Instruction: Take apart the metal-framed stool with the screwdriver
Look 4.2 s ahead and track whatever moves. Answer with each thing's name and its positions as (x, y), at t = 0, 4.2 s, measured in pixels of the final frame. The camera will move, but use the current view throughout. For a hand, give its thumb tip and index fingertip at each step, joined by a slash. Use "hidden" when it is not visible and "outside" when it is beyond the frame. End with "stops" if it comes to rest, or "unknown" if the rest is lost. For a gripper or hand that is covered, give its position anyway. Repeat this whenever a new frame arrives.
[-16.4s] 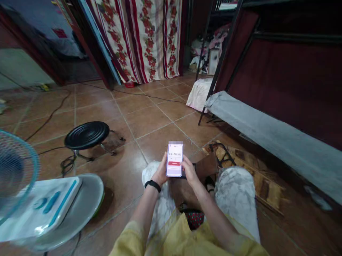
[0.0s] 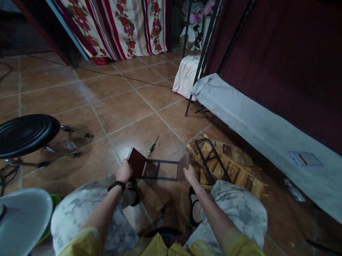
left hand: (131, 165)/(130, 164) (147, 143)/(145, 144)
right hand: (186, 169)/(187, 166) (181, 142)/(182, 144)

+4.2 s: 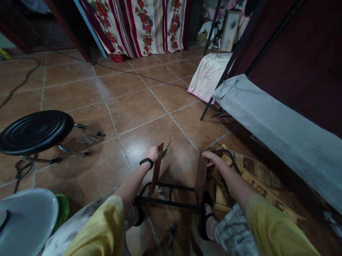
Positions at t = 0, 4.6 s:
left hand: (161, 152)/(159, 151) (149, 210)/(139, 195)
right hand: (200, 154)/(201, 156) (208, 180)/(207, 174)

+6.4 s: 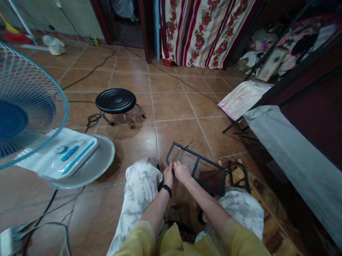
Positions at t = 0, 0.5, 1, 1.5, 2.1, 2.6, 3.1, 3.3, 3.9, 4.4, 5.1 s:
right hand: (174, 167)/(175, 168) (174, 167)/(175, 168) (174, 167)/(176, 168) (173, 168)/(174, 168) (173, 167)/(175, 167) (172, 168)/(174, 166) (180, 160)/(178, 162) (187, 149)/(184, 154) (183, 146)/(184, 148) stops

